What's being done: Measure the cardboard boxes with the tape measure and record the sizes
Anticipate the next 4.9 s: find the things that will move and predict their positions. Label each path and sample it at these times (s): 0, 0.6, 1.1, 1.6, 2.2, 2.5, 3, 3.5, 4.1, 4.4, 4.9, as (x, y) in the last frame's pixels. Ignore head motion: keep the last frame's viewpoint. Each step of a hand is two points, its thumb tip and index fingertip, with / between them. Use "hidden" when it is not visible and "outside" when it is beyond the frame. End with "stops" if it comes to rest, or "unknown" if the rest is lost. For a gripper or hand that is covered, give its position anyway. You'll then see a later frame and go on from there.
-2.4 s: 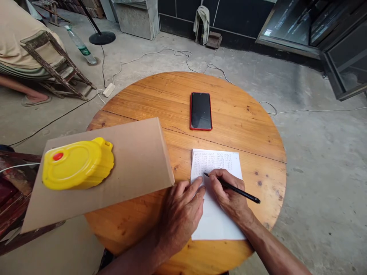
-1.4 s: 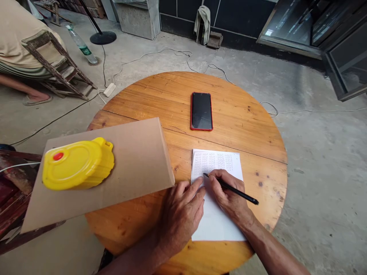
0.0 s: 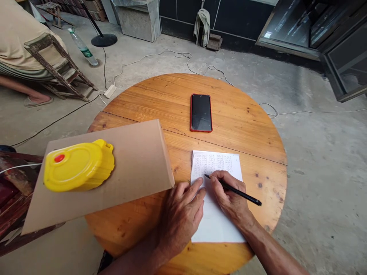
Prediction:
black pen: (233, 189) (232, 189) (232, 189) (237, 190) (236, 189) (237, 189) (238, 188) (236, 189) (236, 189) (246, 187) (225, 184)
right hand: (214, 178)/(211, 182) (213, 178)/(210, 182) (213, 178)/(211, 183) (217, 178)/(215, 183) (215, 178)/(213, 183) (217, 177)/(214, 183) (218, 176)/(216, 182) (217, 176)/(215, 182) (216, 177)/(215, 183) (223, 173)/(221, 175) (223, 179)/(214, 166)

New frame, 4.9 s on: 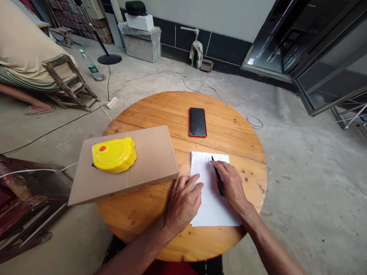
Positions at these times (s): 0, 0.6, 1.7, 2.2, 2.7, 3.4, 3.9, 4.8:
black pen: (218, 176) (211, 183) stops
yellow tape measure: (114, 155) (114, 155) (114, 155) (109, 161) (193, 197) (196, 172) (197, 216) outside
brown cardboard box: (124, 166) (124, 166) (124, 166) (124, 166) (124, 166) (126, 174) (123, 184) (120, 195)
left hand: (196, 191)/(205, 185) (197, 203)/(200, 192) (195, 215)/(199, 198) (190, 204)/(196, 192) (186, 227)/(196, 213) (93, 191)/(96, 166) (107, 209)/(90, 184) outside/(148, 270)
right hand: (216, 173)/(209, 163) (226, 210)/(223, 198) (187, 195)/(184, 180) (88, 184)/(102, 149) (202, 233)/(184, 181) (207, 174)/(192, 163) (209, 228)/(193, 206) outside

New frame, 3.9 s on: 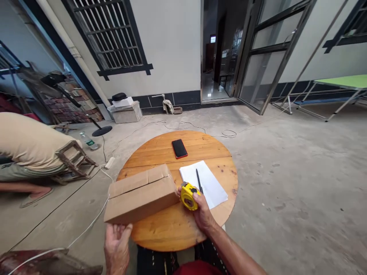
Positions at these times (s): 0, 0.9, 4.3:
yellow tape measure: (190, 196) (184, 243) (179, 164)
left hand: (134, 220)/(118, 210) (166, 241)/(169, 238) (115, 209)/(113, 199)
right hand: (194, 194)/(185, 190) (185, 267)/(174, 236) (172, 170)/(170, 169)

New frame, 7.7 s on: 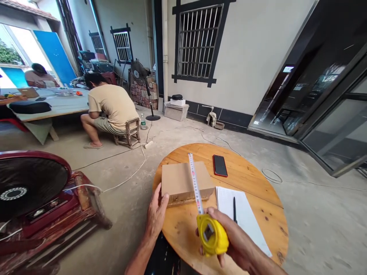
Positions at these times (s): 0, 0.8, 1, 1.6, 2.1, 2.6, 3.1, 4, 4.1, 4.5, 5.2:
black pen: (235, 211) (235, 211) (235, 211) (235, 211) (235, 211) (235, 211) (235, 211) (238, 221) (241, 218) (277, 244) (264, 246)
yellow tape measure: (212, 235) (211, 250) (225, 272) outside (202, 258) (195, 176) (189, 172) stops
left hand: (165, 193)/(162, 183) (164, 192)/(160, 183) (157, 190)/(154, 183) (169, 207)/(166, 200) (195, 239)/(196, 235) (175, 221)/(170, 210) (172, 204)/(160, 192) (223, 245)/(230, 233) (229, 243)/(233, 229) (227, 238)/(223, 216) (222, 233)/(224, 219)
right hand: (208, 204)/(203, 213) (206, 225)/(201, 231) (217, 257)/(209, 254) outside outside/(195, 242) (192, 188)/(192, 169) (195, 179)/(198, 166) (238, 217)/(235, 220) (245, 217)/(241, 219) (272, 247)/(273, 254) (264, 254)/(259, 251)

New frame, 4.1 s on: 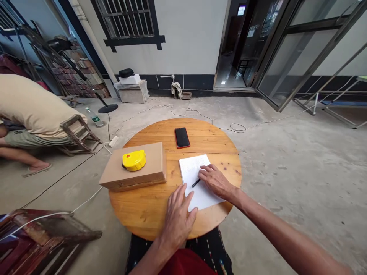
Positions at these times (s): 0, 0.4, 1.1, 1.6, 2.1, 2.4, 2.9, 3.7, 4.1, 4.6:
black pen: (198, 180) (230, 186) (222, 192) (247, 182) (215, 169) (207, 167) (204, 171) stops
left hand: (191, 206)/(193, 193) (191, 202)/(185, 185) (186, 199)/(187, 186) (184, 195)/(188, 194) (183, 194)/(190, 187) (188, 191)/(192, 184) (191, 188)/(194, 179) stops
right hand: (203, 177)/(202, 179) (227, 190)/(229, 194) (223, 197)/(221, 196) (238, 176)/(232, 182) (206, 166)/(205, 169) (196, 167)/(196, 170) (194, 169)/(193, 172) stops

